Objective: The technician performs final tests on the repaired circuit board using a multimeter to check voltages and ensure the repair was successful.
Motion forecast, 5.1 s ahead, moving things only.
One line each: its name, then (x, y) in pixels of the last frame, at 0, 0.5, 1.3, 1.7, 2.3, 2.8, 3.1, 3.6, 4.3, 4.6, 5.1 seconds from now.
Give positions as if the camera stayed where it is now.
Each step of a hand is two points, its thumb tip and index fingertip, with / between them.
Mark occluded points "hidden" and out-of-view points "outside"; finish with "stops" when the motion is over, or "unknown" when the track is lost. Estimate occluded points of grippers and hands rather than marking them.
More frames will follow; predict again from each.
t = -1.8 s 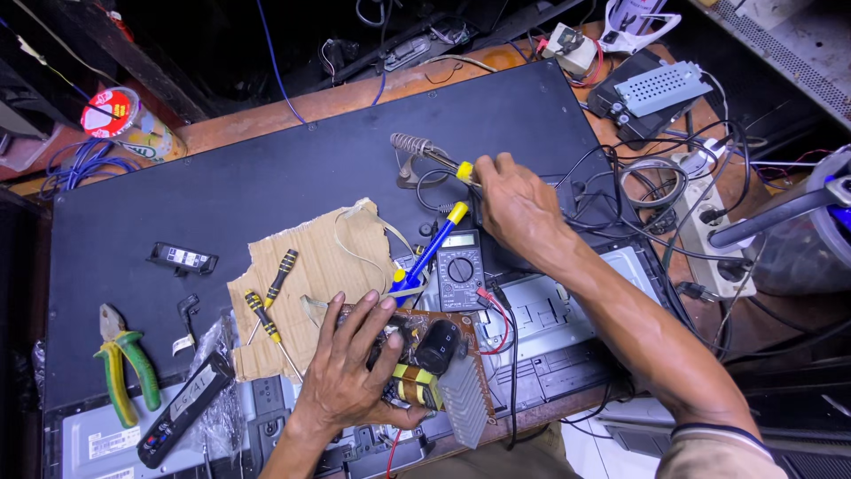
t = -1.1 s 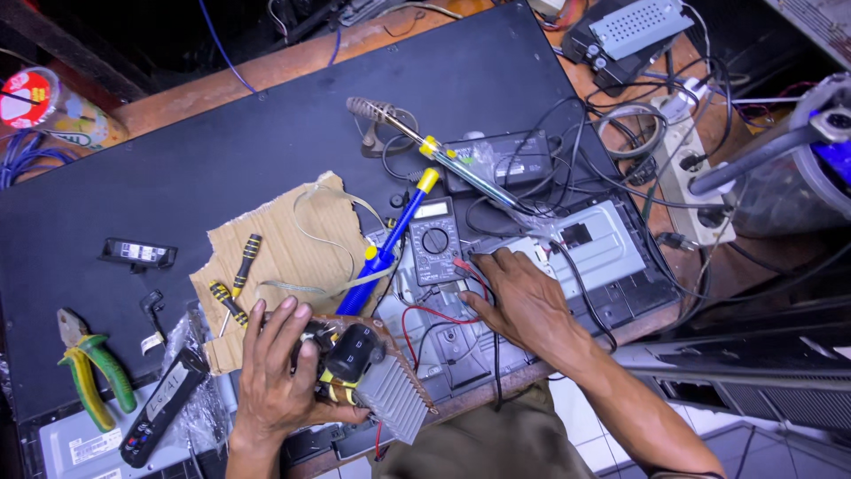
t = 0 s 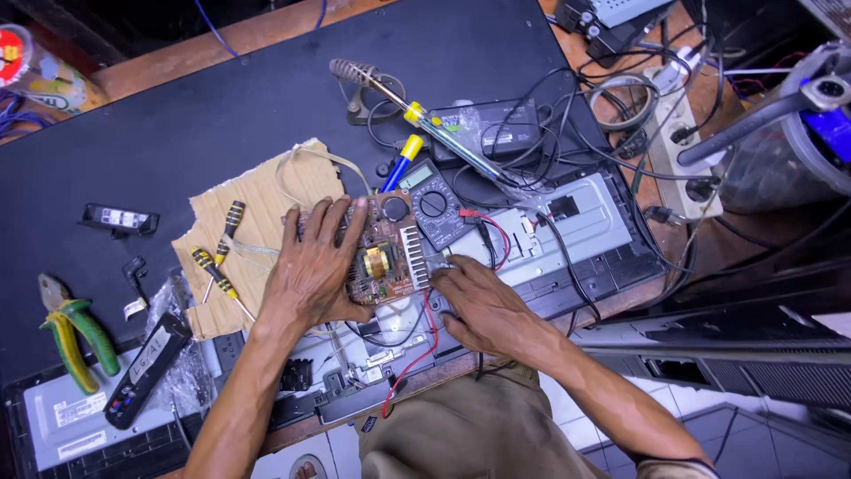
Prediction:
red multimeter probe with lead: (390, 399) (441, 362) (427, 336) (354, 388) (334, 386) (353, 363) (364, 351) (384, 327) (418, 420) (353, 293) (370, 262)
black multimeter probe with lead: (359, 331) (368, 320) (434, 294) (372, 296) (366, 368) (395, 359) (396, 347) hidden hidden (346, 245) (353, 243)
left hand: (366, 317)/(365, 208) (374, 314)/(354, 209) (448, 337)/(448, 302) (367, 321)/(378, 311) (322, 407)/(372, 393) (462, 462)/(455, 461) (461, 462)/(474, 462) (413, 416)/(433, 407) (466, 312)/(475, 335) (352, 338)/(364, 327) (368, 291)/(322, 269)
right hand: (445, 322)/(433, 291) (444, 302)/(443, 299) (476, 252)/(459, 265) (540, 216)/(524, 228) (512, 320)/(464, 290) (419, 382)/(384, 369) (411, 359)/(409, 350) (402, 328)/(373, 290) (401, 327)/(376, 328) (413, 242)/(382, 219) (427, 281)/(415, 240)

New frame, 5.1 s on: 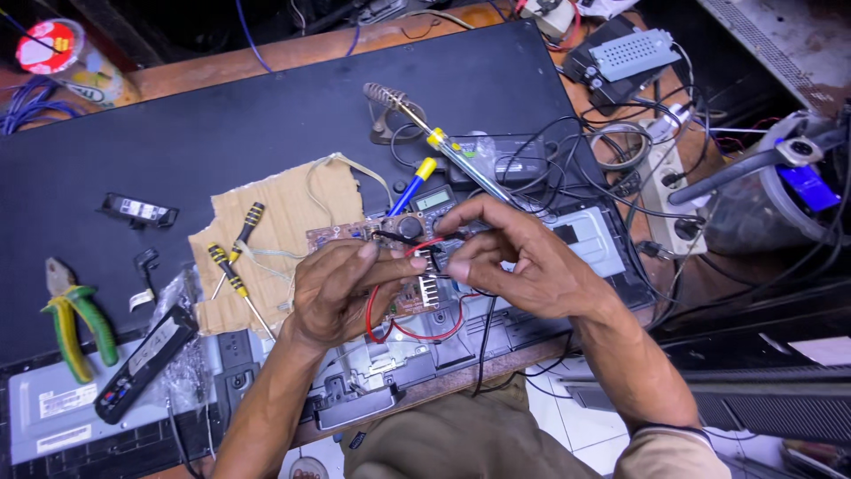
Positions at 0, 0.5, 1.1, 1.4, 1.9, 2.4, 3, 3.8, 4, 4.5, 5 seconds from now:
red multimeter probe with lead: (420, 249) (454, 262) (455, 236) (514, 187) (505, 233) (454, 277) (450, 290) (416, 298) (411, 303) (410, 316) (404, 324)
black multimeter probe with lead: (395, 237) (411, 241) (415, 243) (429, 240) (429, 240) (432, 279) (438, 322) (351, 312) (348, 314) (341, 327) (305, 346)
left hand: (405, 280)/(376, 251) (422, 286)/(428, 280) (424, 295)/(403, 279) (424, 323)/(400, 308) (388, 298)/(350, 226) (304, 380)/(410, 356) (335, 407)/(372, 418) (366, 305)/(386, 290) (363, 308)/(384, 293) (375, 311)/(389, 294) (350, 317)/(362, 294)
right hand: (458, 277)/(447, 241) (457, 284)/(449, 286) (483, 283)/(452, 298) (487, 260)/(476, 247) (541, 258)/(517, 246) (433, 315)/(435, 294) (448, 322)/(458, 306) (415, 351)/(409, 345) (413, 358)/(403, 351) (407, 344)/(397, 326) (386, 332)/(378, 307)

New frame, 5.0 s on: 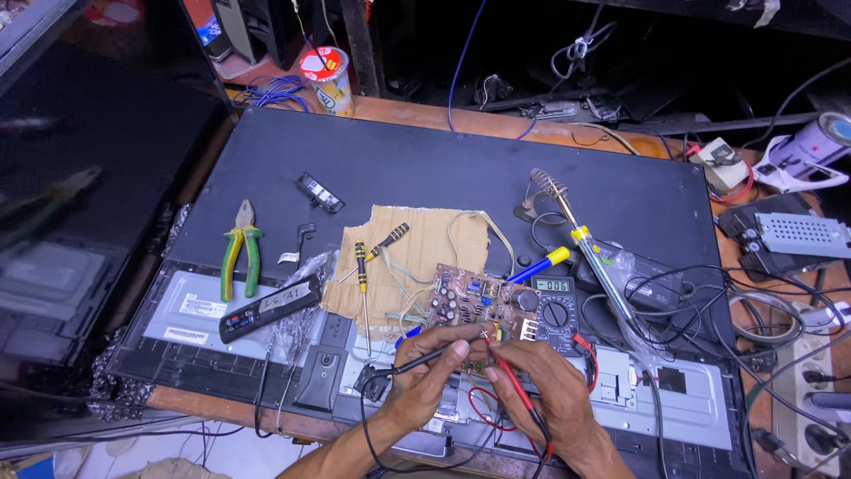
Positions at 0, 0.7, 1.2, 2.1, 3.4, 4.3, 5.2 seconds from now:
red multimeter probe with lead: (513, 382) (518, 385) (519, 385) (523, 391) (552, 383) (556, 375) (543, 362)
black multimeter probe with lead: (424, 358) (433, 367) (435, 365) (443, 364) (464, 334) (493, 328) (489, 326)
left hand: (468, 352)/(482, 338) (473, 363)/(492, 350) (474, 365)/(491, 348) (485, 364)/(499, 353) (483, 332)/(491, 320) (514, 318)/(527, 303) (505, 322)/(503, 312)
right hand: (493, 380)/(496, 355) (500, 386)/(500, 357) (500, 385)/(500, 355) (504, 389)/(507, 363) (534, 370)/(522, 349) (542, 361)/(533, 336) (531, 349)/(524, 336)

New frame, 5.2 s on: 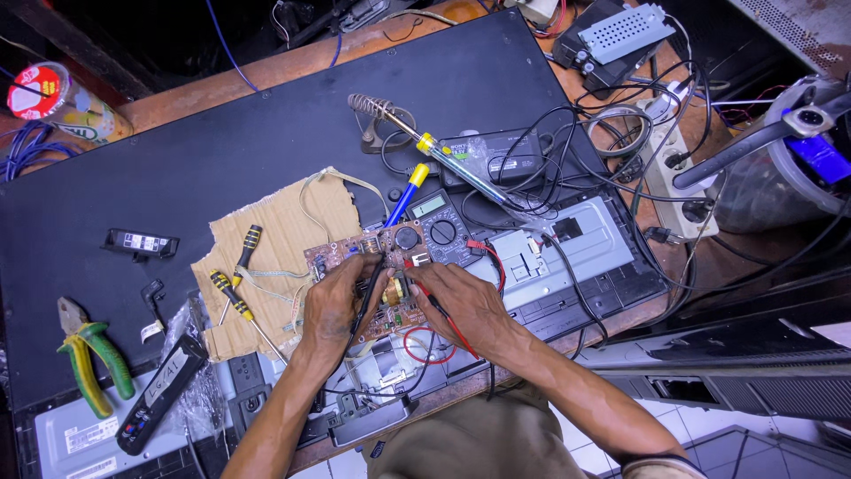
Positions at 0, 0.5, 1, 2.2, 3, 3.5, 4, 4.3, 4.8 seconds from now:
red multimeter probe with lead: (432, 299) (435, 301) (459, 326) (418, 254) (390, 251) (396, 271) (426, 282) (425, 282) (415, 278)
black multimeter probe with lead: (367, 295) (366, 293) (389, 318) (364, 289) (365, 290) (364, 284) stops
left hand: (386, 278)/(381, 269) (385, 283)/(386, 273) (402, 302)/(405, 290) (383, 284)/(382, 273) (384, 286)/(380, 274) (380, 286)/(381, 274) stops
right hand: (414, 295)/(404, 285) (415, 294)/(402, 280) (460, 346)/(438, 326) (406, 261)/(395, 249) (391, 255)/(382, 246) (410, 307)/(385, 280) (412, 286)/(398, 264) (409, 283)/(394, 262) (403, 281)/(390, 262)

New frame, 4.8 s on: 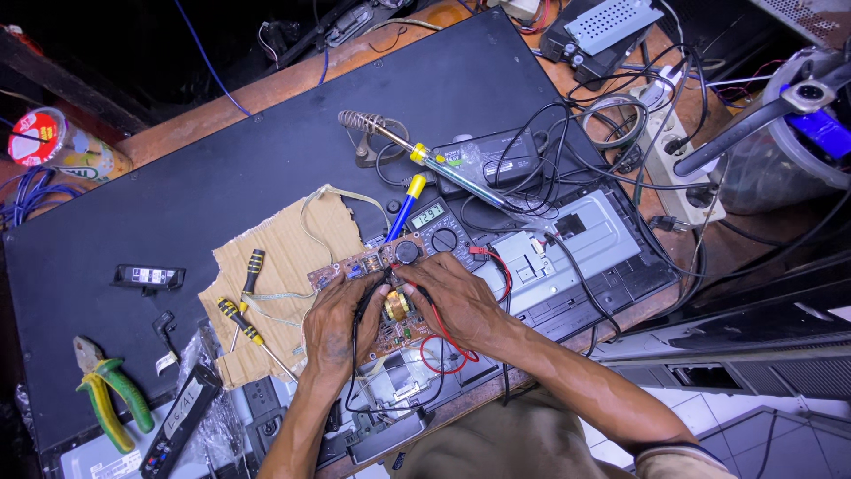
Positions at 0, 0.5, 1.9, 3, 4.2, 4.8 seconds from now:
red multimeter probe with lead: (420, 290) (417, 289) (391, 257) (405, 293) (400, 277) (401, 277)
right hand: (408, 293)/(393, 275) (409, 294)/(396, 279) (389, 264)/(389, 262) (411, 294)/(389, 278) (421, 306)/(397, 296) (425, 306)/(394, 295)

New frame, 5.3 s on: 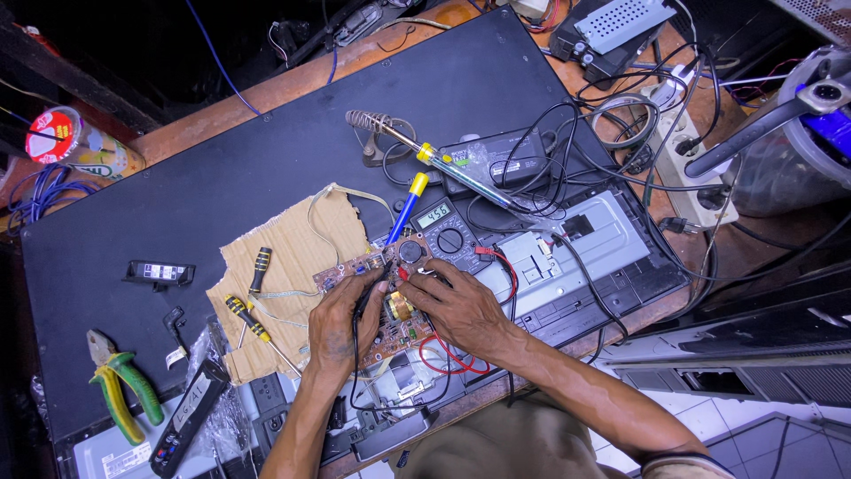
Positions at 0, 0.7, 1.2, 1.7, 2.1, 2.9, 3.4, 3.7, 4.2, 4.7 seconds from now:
red multimeter probe with lead: (407, 275) (407, 275) (407, 275) (408, 277) (427, 288) (400, 237) (388, 237) (388, 235) (384, 246) (382, 258)
black multimeter probe with lead: (366, 294) (366, 294) (366, 295) (375, 302) (389, 302) (388, 276) (380, 277) (379, 277) (383, 294) (376, 291)
right hand: (430, 305)/(399, 293) (429, 305)/(398, 293) (428, 305)/(399, 294) (413, 307)/(402, 295) (415, 287)/(403, 273) (395, 249)/(393, 244) (391, 243)/(389, 241) (391, 243)/(389, 242) (390, 254)/(389, 253) (392, 263)/(389, 259)

